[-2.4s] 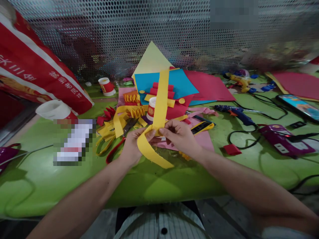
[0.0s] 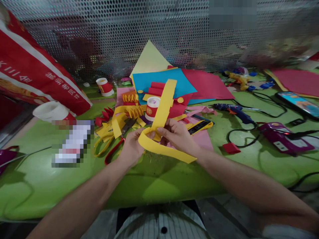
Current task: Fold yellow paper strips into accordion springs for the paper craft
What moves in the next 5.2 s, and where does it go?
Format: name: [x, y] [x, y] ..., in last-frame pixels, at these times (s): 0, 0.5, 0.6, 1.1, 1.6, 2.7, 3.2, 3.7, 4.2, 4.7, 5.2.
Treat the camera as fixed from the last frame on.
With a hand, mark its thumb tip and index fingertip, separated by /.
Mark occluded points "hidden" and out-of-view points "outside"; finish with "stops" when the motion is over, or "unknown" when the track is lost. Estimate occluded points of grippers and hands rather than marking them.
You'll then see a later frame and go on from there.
left hand: [158, 135]/[156, 133] [159, 133]/[152, 141] [159, 133]/[153, 141] [154, 132]/[148, 127] [148, 138]/[155, 131] [153, 131]/[151, 138] [152, 133]/[149, 140] [154, 131]/[148, 139] [157, 133]/[153, 139] [157, 133]/[155, 139] [157, 136]/[157, 138]
right hand: [156, 129]/[159, 129] [149, 140]/[158, 147] [149, 140]/[156, 146] [154, 129]/[158, 136] [153, 132]/[155, 137] [150, 138]/[152, 141] [152, 135]/[161, 143] [154, 134]/[167, 141] [155, 135]/[158, 138] [155, 137]/[159, 140] [155, 136]/[158, 136]

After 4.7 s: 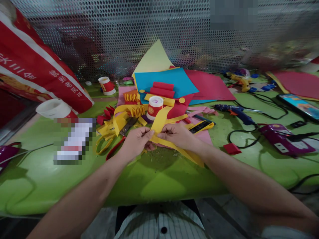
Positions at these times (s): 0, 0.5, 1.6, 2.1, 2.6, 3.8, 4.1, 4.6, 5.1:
left hand: [158, 132]/[156, 138] [159, 135]/[159, 136] [159, 136]/[158, 134] [155, 142]/[153, 119] [150, 144]/[152, 116] [162, 136]/[158, 127] [158, 135]/[159, 141] [156, 131]/[154, 135] [162, 138]/[161, 140]
right hand: [156, 136]/[161, 139] [157, 135]/[159, 135] [164, 139]/[163, 141] [162, 133]/[160, 139] [168, 128]/[164, 131] [163, 128]/[162, 133] [159, 130]/[162, 135] [161, 138]/[161, 139] [157, 140]/[163, 140]

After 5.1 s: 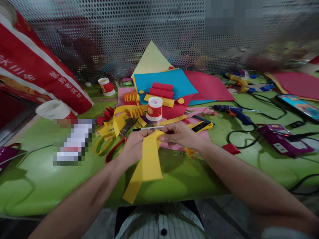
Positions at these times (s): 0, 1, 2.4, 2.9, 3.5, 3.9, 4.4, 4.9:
yellow paper strips joined into an accordion fold: [156, 136] [158, 132] [156, 132] [153, 130] [155, 130] [153, 131] [153, 134] [156, 133]
left hand: [161, 139]/[160, 141] [156, 133]/[158, 132] [154, 131]/[154, 130] [151, 127]/[150, 126] [155, 129]/[153, 127] [156, 129]/[156, 126] [160, 135]/[159, 129] [156, 128]/[160, 133]
right hand: [156, 141]/[162, 141] [157, 131]/[165, 138] [155, 132]/[162, 139] [160, 130]/[159, 130] [159, 132]/[163, 135] [157, 130]/[162, 126] [154, 137]/[157, 131] [157, 128]/[162, 128]

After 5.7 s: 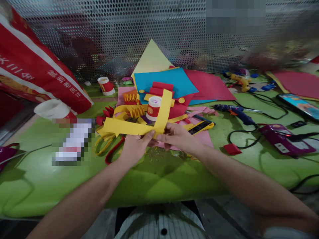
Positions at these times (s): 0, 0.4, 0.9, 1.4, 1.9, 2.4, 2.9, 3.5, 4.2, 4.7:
yellow paper strips joined into an accordion fold: [157, 132] [157, 132] [156, 131] [157, 131] [160, 131] [160, 132] [159, 133] [150, 135] [154, 135] [157, 136]
left hand: [159, 132]/[157, 131] [159, 131]/[158, 136] [160, 134]/[156, 140] [156, 131]/[153, 131] [154, 139]/[162, 130] [156, 133]/[155, 124] [158, 133]/[156, 137] [153, 129]/[151, 133] [153, 131]/[152, 135] [155, 135]/[155, 136]
right hand: [153, 139]/[156, 135] [151, 140]/[158, 142] [152, 138]/[157, 142] [153, 136]/[158, 143] [158, 131]/[159, 141] [158, 128]/[164, 140] [155, 135]/[152, 137] [159, 138]/[149, 133] [161, 136]/[154, 134] [159, 133]/[161, 137]

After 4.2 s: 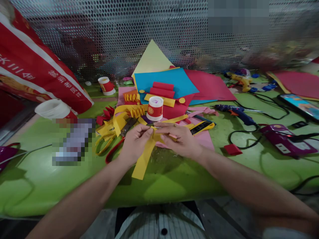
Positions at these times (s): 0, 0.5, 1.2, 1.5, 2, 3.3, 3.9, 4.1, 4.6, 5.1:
left hand: [154, 131]/[152, 135] [156, 135]/[155, 136] [155, 133]/[156, 135] [159, 135]/[158, 138] [155, 138]/[156, 138] [156, 132]/[156, 131] [155, 131]/[154, 129] [156, 132]/[158, 131] [159, 134]/[158, 133] [159, 136]/[151, 130]
right hand: [161, 136]/[154, 134] [159, 133]/[161, 137] [167, 134]/[161, 132] [158, 140]/[161, 139] [157, 136]/[163, 139] [157, 132]/[164, 138] [160, 134]/[160, 137] [160, 132]/[164, 135] [159, 132]/[164, 131] [157, 132]/[162, 136]

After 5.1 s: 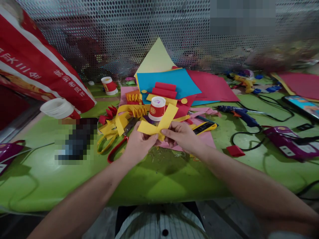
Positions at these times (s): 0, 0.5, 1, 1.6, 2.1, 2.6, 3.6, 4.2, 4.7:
yellow paper strips joined into an accordion fold: [159, 131] [160, 132] [160, 132] [160, 132] [160, 132] [159, 135] [159, 138] [156, 134] [157, 134]
left hand: [162, 136]/[154, 129] [156, 134]/[155, 137] [159, 134]/[153, 128] [162, 133]/[162, 136] [160, 132]/[158, 137] [158, 131]/[157, 135] [159, 135]/[160, 137] [158, 130]/[154, 132] [161, 134]/[158, 135]
right hand: [159, 131]/[164, 135] [158, 132]/[161, 136] [158, 134]/[160, 138] [157, 137]/[159, 137] [162, 132]/[162, 132] [167, 134]/[158, 135] [159, 134]/[162, 138] [162, 132]/[162, 135] [157, 133]/[163, 137]

